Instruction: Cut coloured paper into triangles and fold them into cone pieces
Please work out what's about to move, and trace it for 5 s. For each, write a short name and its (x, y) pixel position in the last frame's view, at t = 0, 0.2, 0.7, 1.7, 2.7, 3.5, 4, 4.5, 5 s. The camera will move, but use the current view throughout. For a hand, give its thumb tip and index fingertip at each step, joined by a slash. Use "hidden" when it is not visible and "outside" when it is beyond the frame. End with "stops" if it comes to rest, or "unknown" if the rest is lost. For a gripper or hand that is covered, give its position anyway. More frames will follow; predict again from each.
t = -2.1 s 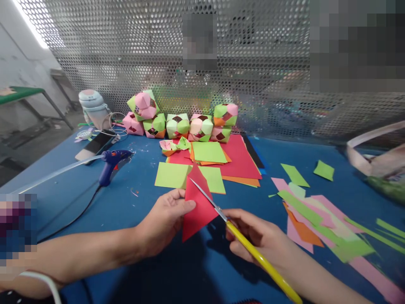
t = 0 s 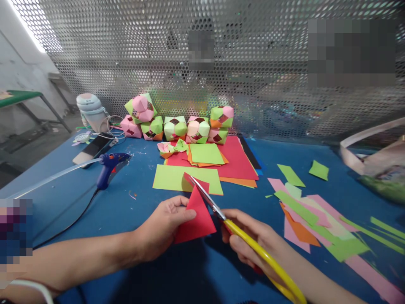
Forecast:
yellow and red scissors: (232, 226) (231, 226) (239, 204) (241, 198) (269, 196) (290, 202) stops
folded red paper triangle: (196, 220) (197, 221) (182, 207) (158, 184) stops
red paper piece: (199, 185) (199, 185) (225, 201) (225, 201) (225, 201) (222, 198) (215, 213) (214, 213) (217, 204)
left hand: (200, 211)/(196, 210) (202, 213)/(197, 210) (183, 205)/(188, 204) (225, 235)/(229, 213) (197, 218)/(198, 216) (173, 177)/(183, 171) (198, 206)/(203, 194) (193, 202)/(199, 191) (195, 198)/(197, 187)
right hand: (223, 233)/(214, 220) (222, 233)/(213, 222) (230, 212)/(229, 195) (234, 199)/(231, 186) (269, 198)/(265, 196) (226, 183)/(221, 179) (225, 199)/(226, 200) (226, 205)/(226, 208) (229, 197)/(228, 189)

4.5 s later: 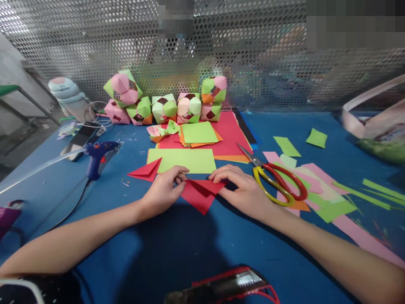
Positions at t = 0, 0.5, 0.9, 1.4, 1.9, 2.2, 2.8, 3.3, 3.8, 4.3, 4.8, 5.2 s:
red paper piece: (202, 193) (205, 184) (205, 179) (212, 195) (230, 204) (223, 203) (225, 201) (223, 212) (225, 181) (225, 195) (218, 202) (216, 205)
left hand: (183, 184)/(190, 173) (185, 180)/(187, 169) (181, 173)/(180, 165) (197, 184)/(192, 174) (191, 189)/(194, 183) (194, 195)/(196, 195) (194, 196)/(197, 187) (200, 185)/(201, 171) (199, 179)/(191, 171) (199, 187)/(195, 179) (190, 193)/(193, 185) (189, 196)/(194, 195)
right hand: (215, 183)/(215, 186) (219, 176)/(218, 167) (236, 155)/(226, 161) (223, 167)/(222, 162) (218, 179)/(213, 175) (216, 180)/(209, 180) (224, 161)/(216, 166) (213, 185)/(203, 171) (222, 169)/(219, 156) (214, 178)/(210, 171) (212, 186)/(208, 187) (219, 199)/(212, 202)

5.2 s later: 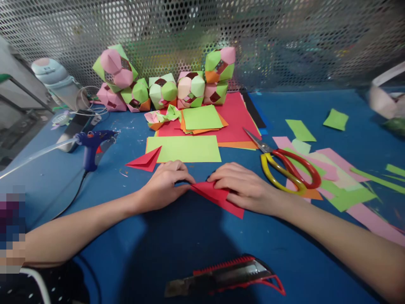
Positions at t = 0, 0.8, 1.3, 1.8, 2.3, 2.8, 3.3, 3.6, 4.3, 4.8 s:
red paper piece: (218, 196) (215, 195) (215, 193) (216, 192) (216, 190) (217, 188) (217, 188) (217, 187) (217, 188) (226, 185)
left hand: (189, 185)/(195, 185) (190, 188)/(194, 188) (188, 188)/(195, 188) (188, 188)/(195, 189) (188, 187)/(195, 187) (190, 186)/(195, 186) (190, 185)/(196, 186) (190, 186)/(195, 187) (189, 185)/(195, 187) (216, 223)/(223, 194)
right hand: (221, 188)/(214, 192) (228, 201)/(220, 201) (232, 200)/(223, 200) (233, 199)/(224, 199) (232, 197)/(222, 197) (238, 196)/(225, 198) (236, 195)/(227, 195) (236, 195)/(228, 196) (237, 196)/(227, 199) (234, 200)/(226, 198)

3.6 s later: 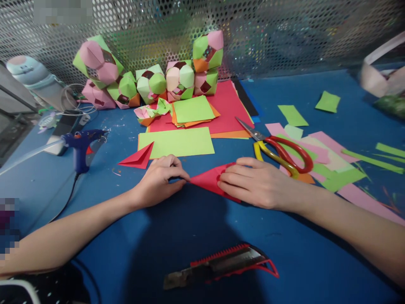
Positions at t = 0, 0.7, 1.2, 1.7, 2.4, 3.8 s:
red paper piece: (211, 180) (211, 180) (219, 177) (212, 179) (213, 177) (223, 182)
left hand: (184, 180)/(189, 181) (183, 180)/(189, 181) (210, 215)/(216, 186) (196, 219)/(188, 182) (216, 230)/(213, 191) (208, 200)/(212, 190)

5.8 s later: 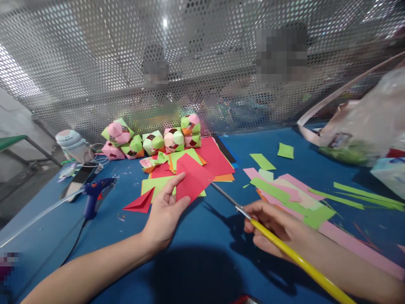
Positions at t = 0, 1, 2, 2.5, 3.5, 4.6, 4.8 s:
yellow and red scissors: (256, 225) (250, 232) (245, 232) (244, 232) (243, 231) (272, 204) (276, 200)
red paper piece: (192, 179) (198, 191) (203, 199) (206, 200) (211, 212) (185, 183) (190, 189)
small red paper strip: hidden hidden hidden hidden (223, 194) (242, 189) (245, 189)
left hand: (193, 197)/(184, 174) (202, 208)/(191, 183) (204, 213)/(198, 187) (209, 218)/(201, 189) (214, 229)/(213, 199) (191, 192)/(183, 173) (195, 196)/(189, 179)
right hand: (248, 234)/(242, 222) (238, 239)/(236, 232) (230, 241)/(231, 229) (230, 240)/(228, 227) (226, 238)/(228, 225) unknown

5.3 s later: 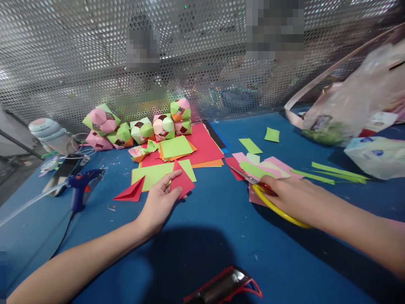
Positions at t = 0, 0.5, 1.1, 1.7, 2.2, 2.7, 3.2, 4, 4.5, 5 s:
folded red paper triangle: (132, 192) (132, 192) (132, 192) (138, 191) (168, 196) (201, 160) (200, 162) (203, 158) stops
red paper piece: (182, 182) (176, 193) (173, 196) (176, 190) (174, 215) (206, 159) (204, 160) (208, 157) stops
small red paper strip: (235, 168) (242, 162) (237, 164) stops
long green paper rectangle: (162, 174) (162, 174) (162, 174) (162, 174) (162, 174) (162, 174) (162, 174) (161, 182) (177, 196) (187, 194)
left hand: (185, 187)/(182, 172) (181, 201)/(173, 176) (180, 213)/(174, 182) (142, 189)/(149, 176) (178, 193)/(177, 185) (165, 191)/(162, 170) (161, 189)/(158, 171) (167, 203)/(167, 188) (185, 228)/(184, 230) (158, 195)/(163, 177)
right hand: (258, 187)/(262, 190) (246, 185)/(246, 180) (178, 194)/(180, 186) (181, 187)/(182, 180) (175, 204)/(180, 203) (205, 154)/(203, 151) (201, 160)/(197, 157) (196, 185)/(187, 186) (203, 190)/(206, 174) (211, 186)/(207, 166)

